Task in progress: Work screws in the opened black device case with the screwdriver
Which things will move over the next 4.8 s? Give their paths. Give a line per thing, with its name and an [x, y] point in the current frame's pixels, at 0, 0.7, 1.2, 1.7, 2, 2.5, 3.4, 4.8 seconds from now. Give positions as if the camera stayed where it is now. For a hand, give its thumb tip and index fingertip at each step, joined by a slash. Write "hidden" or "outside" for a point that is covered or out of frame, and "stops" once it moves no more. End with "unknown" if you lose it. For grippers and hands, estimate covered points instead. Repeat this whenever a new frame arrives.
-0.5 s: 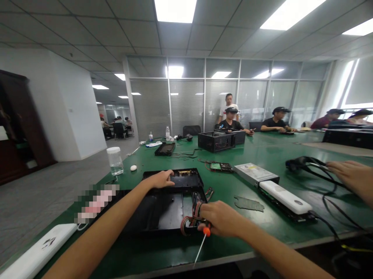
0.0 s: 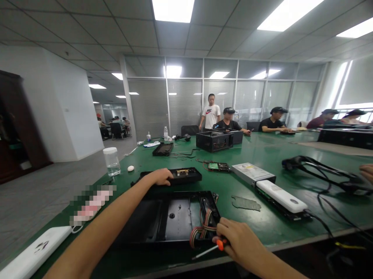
orange-handled screwdriver: [216, 246] [199, 175] [212, 178] [212, 177] [212, 177] [213, 177] [208, 169] [191, 176]
black case half with ribbon cables: [163, 221] [159, 177] [158, 180] stops
black case half with gold strip: [169, 177] [161, 198] [154, 211] stops
left hand: [170, 187]/[171, 185] [156, 220]/[155, 219] [176, 215]/[175, 209] [187, 196]/[186, 197] [186, 196]/[185, 199] [191, 192]/[190, 194] [191, 196]/[194, 194] [190, 196]/[194, 193]
right hand: [223, 242]/[222, 243] [204, 188]/[196, 179] [209, 180]/[207, 180] [208, 179]/[206, 177] [209, 179]/[206, 177] [210, 179]/[207, 178] [212, 175]/[212, 172] [191, 175]/[195, 173]

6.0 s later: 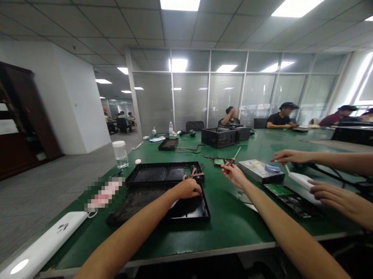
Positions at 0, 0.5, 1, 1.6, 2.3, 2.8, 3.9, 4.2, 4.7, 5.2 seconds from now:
orange-handled screwdriver: [233, 160] [207, 229] [203, 189] [224, 173] [211, 175] [217, 181] [216, 177] stops
black case half with ribbon cables: [165, 174] [166, 173] [167, 169] [162, 205] [158, 201] stops
black case half with gold strip: [161, 204] [167, 206] [169, 186] [181, 171] stops
left hand: [200, 196]/[202, 196] [181, 181]/[182, 172] [178, 178]/[179, 174] [172, 225]/[174, 220] [188, 184]/[191, 183] [176, 182]/[178, 184] [177, 184]/[179, 185] [177, 182]/[177, 185] [184, 184]/[185, 186] [181, 191]/[185, 192]
right hand: [225, 166]/[227, 166] [218, 234]/[212, 228] [208, 197]/[209, 196] [227, 175]/[226, 174] [212, 180]/[210, 179] [219, 184]/[221, 187] [217, 181]/[221, 184] stops

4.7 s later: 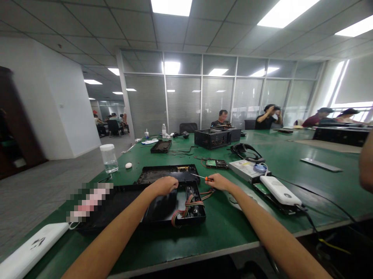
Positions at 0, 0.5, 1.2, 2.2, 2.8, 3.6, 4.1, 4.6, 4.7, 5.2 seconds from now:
orange-handled screwdriver: [206, 179] [205, 178] [206, 176] [207, 174] [206, 169] [202, 178] [191, 173] [192, 172] [193, 174] [207, 161]
left hand: [173, 188]/[174, 190] [170, 195]/[174, 197] [186, 184]/[188, 187] [190, 186]/[192, 187] [188, 189]/[191, 190] [188, 189]/[190, 189] [187, 189]/[188, 190] [186, 189]/[188, 190] [186, 189]/[188, 190] [188, 185]/[189, 185]
right hand: [206, 183]/[210, 186] [206, 182]/[210, 185] [206, 180]/[210, 184] [207, 177]/[209, 180] [209, 175]/[209, 170] [208, 170]/[209, 172] [190, 170]/[192, 167] [189, 166]/[194, 164] [191, 166]/[197, 166] [216, 164]/[214, 168]

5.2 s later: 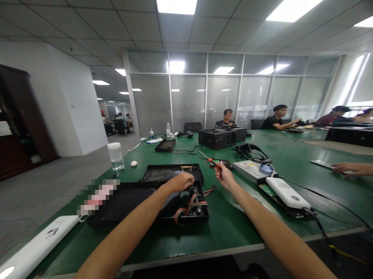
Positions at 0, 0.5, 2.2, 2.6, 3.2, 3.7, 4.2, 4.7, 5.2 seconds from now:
orange-handled screwdriver: [211, 161] [214, 167] [214, 175] [212, 176] [211, 176] [212, 173] [211, 164] [208, 179] [206, 179]
left hand: [191, 185]/[192, 185] [173, 196]/[168, 193] unknown
right hand: [220, 164]/[218, 168] [209, 170]/[212, 174] [216, 179]/[212, 174] [216, 178]/[213, 177] [214, 179]/[213, 178] [214, 176]/[213, 175] [216, 170]/[216, 167] [215, 166]/[214, 171] [212, 168]/[211, 171]

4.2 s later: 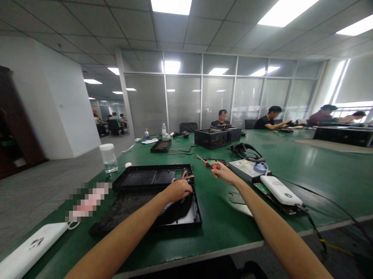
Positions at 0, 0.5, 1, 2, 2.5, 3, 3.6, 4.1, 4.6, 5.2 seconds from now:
orange-handled screwdriver: [207, 164] [204, 179] [202, 179] [194, 176] [197, 177] [212, 159] [200, 235] [201, 218] [207, 172] [201, 180]
black case half with ribbon cables: [154, 177] [154, 177] [154, 177] [154, 177] [154, 177] [154, 177] [153, 176] [157, 175] [149, 195] [151, 203]
black case half with gold strip: [151, 209] [151, 209] [151, 209] [151, 209] [151, 209] [151, 209] [151, 210] [159, 201] [168, 168] [163, 172]
left hand: [189, 193]/[191, 195] [189, 194]/[193, 187] [189, 192]/[195, 184] [188, 193]/[194, 186] [188, 192]/[195, 185] [190, 199]/[192, 199] [176, 181]/[176, 178] [169, 182]/[171, 178] [168, 216]/[172, 213] [171, 182]/[171, 178]
right hand: [212, 170]/[212, 167] [211, 165]/[210, 170] [208, 168]/[208, 171] [190, 170]/[198, 169] [197, 172]/[201, 172] [221, 165]/[220, 167] [198, 225]/[201, 218] [203, 214]/[203, 211] [208, 178]/[203, 175] [202, 183]/[201, 184]

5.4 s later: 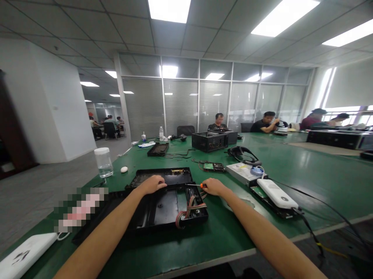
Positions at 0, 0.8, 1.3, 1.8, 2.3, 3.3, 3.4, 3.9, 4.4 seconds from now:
orange-handled screwdriver: [200, 186] [207, 176] [207, 176] [210, 165] [209, 178] [194, 176] [191, 175] [187, 176] [204, 181]
left hand: [167, 185]/[165, 186] [172, 182]/[173, 184] [189, 188]/[191, 189] [188, 190]/[189, 191] stops
right hand: [204, 189]/[205, 189] [205, 180]/[208, 182] [207, 179]/[210, 180] [211, 174]/[210, 168] [216, 164]/[214, 168] [193, 168]/[198, 168] [189, 168]/[192, 166] [182, 168]/[188, 166] [209, 168]/[209, 174]

